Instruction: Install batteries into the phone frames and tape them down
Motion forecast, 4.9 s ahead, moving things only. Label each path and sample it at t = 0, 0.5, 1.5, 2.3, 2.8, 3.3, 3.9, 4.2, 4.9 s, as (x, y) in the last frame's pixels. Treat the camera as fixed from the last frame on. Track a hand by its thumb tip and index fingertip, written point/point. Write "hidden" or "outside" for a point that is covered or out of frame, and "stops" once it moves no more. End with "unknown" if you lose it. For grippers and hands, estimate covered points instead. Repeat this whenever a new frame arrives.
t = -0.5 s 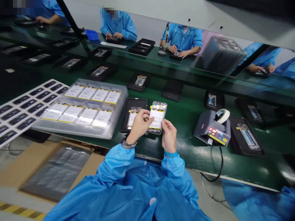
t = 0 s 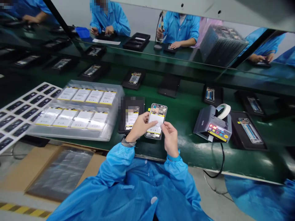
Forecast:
open phone frame: (156, 121) (155, 128) (158, 134) (159, 135) (159, 136) (160, 136) (158, 134) (155, 133) (160, 121)
white battery with yellow edges: (156, 123) (155, 130) (157, 139) (157, 140) (158, 140) (159, 139) (158, 136) (155, 135) (160, 124)
small piece of white tape: hidden hidden hidden hidden hidden (211, 138) (211, 138) (204, 144) (165, 136)
left hand: (159, 122)/(156, 116) (160, 120)/(156, 117) (163, 128)/(160, 126) (162, 130)/(160, 127) (163, 129)/(161, 126) (165, 128)/(162, 126) (164, 129)/(161, 129) (159, 130)/(157, 127) (163, 118)/(160, 115)
right hand: (161, 124)/(161, 122) (160, 131)/(162, 130) (164, 129)/(166, 124) (164, 130)/(165, 127) (164, 129)/(166, 127) (164, 128)/(165, 125) (215, 139)/(213, 143) (212, 137)/(212, 142) (166, 134)/(167, 136)

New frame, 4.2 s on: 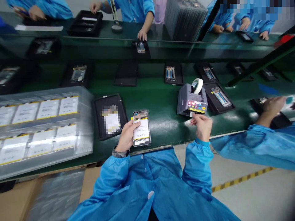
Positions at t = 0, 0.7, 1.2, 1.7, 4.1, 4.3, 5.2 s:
open phone frame: (141, 128) (137, 115) (134, 116) (143, 112) (92, 73) stops
open phone frame: (171, 73) (171, 73) (171, 73) (171, 73) (156, 70) (150, 74) (142, 113)
white battery with yellow edges: (141, 130) (138, 118) (135, 119) (143, 115) (92, 75) stops
white battery with yellow edges: hidden hidden hidden hidden (4, 151) outside (143, 114)
small piece of white tape: (188, 122) (148, 128) (147, 128) hidden hidden hidden hidden
left hand: (143, 123)/(141, 121) (141, 110)/(139, 108) (140, 110)/(138, 108) (146, 118)/(143, 115) (7, 144)/outside outside (143, 111)/(135, 113)
right hand: (193, 114)/(194, 118) (150, 125)/(152, 127) (148, 126)/(153, 125) (149, 119)/(151, 118) (159, 64)/(161, 65) (155, 74)/(155, 76) (150, 118)/(151, 116)

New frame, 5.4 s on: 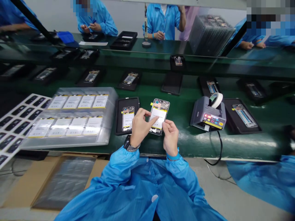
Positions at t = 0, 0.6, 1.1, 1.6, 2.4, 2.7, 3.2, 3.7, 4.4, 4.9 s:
open phone frame: (159, 116) (156, 124) (156, 129) (159, 132) (159, 134) (159, 135) (159, 135) (155, 130) (156, 129) (159, 118)
white battery with yellow edges: (158, 118) (156, 126) (155, 132) (158, 137) (159, 139) (159, 139) (159, 141) (155, 131) (154, 131) (160, 121)
small piece of white tape: (207, 128) (207, 128) (207, 128) (207, 128) (207, 128) (207, 128) (207, 128) (207, 128) (208, 128) (171, 131)
left hand: (157, 117)/(150, 116) (158, 125)/(158, 120) (159, 123)/(158, 122) (161, 127)/(160, 125) (162, 128)/(161, 127) (163, 128)/(161, 127) (162, 129)/(160, 128) (157, 126)/(156, 123) (157, 125)/(156, 121) (161, 116)/(159, 112)
right hand: (163, 123)/(164, 122) (163, 131)/(163, 129) (160, 128)/(160, 126) (164, 128)/(163, 128) (164, 129)/(163, 128) (164, 129)/(163, 128) (164, 129)/(164, 130) (210, 131)/(209, 135) (209, 126)/(208, 131) (174, 131)/(174, 134)

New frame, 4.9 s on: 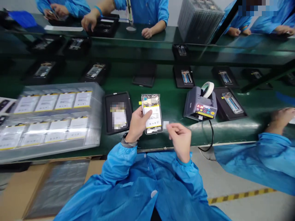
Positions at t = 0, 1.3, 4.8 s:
open phone frame: (152, 114) (151, 114) (123, 72)
open phone frame: (187, 77) (187, 77) (172, 59)
white battery with yellow edges: (153, 116) (151, 117) (123, 74)
right hand: (169, 126)/(168, 128) (156, 122)/(156, 121) (183, 55)/(175, 60)

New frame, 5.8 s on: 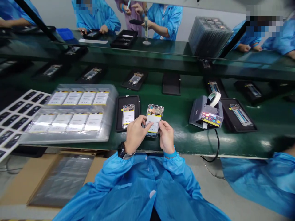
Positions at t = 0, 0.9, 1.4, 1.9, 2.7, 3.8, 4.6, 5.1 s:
open phone frame: (153, 120) (152, 130) (153, 131) (153, 133) (153, 136) (153, 131) (150, 122) (153, 118)
white battery with yellow edges: (153, 123) (151, 134) (152, 135) (152, 137) (153, 140) (153, 132) (151, 124) (154, 121)
small piece of white tape: (205, 125) (205, 125) (205, 125) (205, 125) (205, 125) (205, 125) (205, 128) (160, 131)
left hand: (151, 123)/(147, 121) (155, 123)/(154, 121) (155, 125)/(153, 124) (155, 127)/(153, 126) (156, 131)/(155, 129) (156, 121)/(153, 122) (150, 120)/(150, 116) (154, 117)/(153, 112)
right hand: (160, 122)/(158, 121) (156, 126)/(156, 123) (156, 127)/(156, 125) (157, 127)/(157, 128) (158, 131)/(157, 129) (209, 126)/(208, 131) (205, 129)/(206, 131) (161, 129)/(163, 133)

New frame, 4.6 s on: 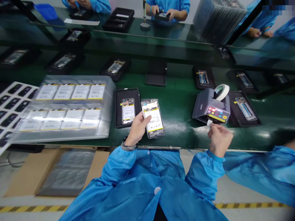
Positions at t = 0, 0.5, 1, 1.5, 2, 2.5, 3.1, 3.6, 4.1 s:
open phone frame: (153, 118) (156, 114) (155, 114) (161, 113) (156, 108) (161, 99) (168, 103) (160, 90) (140, 68)
white battery with yellow edges: (153, 120) (157, 117) (156, 117) (162, 116) (156, 110) (160, 102) (167, 107) (159, 94) (140, 70)
small piece of white tape: (210, 123) (164, 128) (162, 126) hidden hidden hidden hidden hidden hidden
left hand: (153, 116)/(152, 111) (157, 113)/(156, 107) (157, 112)/(155, 108) (160, 114)/(159, 109) (159, 102)/(156, 105) (165, 91)/(159, 97) (170, 98)/(165, 102) (162, 83)/(158, 88) (146, 57)/(142, 57)
right hand: (210, 125)/(211, 126) (165, 126)/(166, 129) (164, 125)/(166, 129) (165, 122)/(165, 121) (161, 115)/(160, 119) (160, 109)/(160, 109) (175, 98)/(175, 95) (171, 90)/(172, 88) (183, 89)/(182, 88)

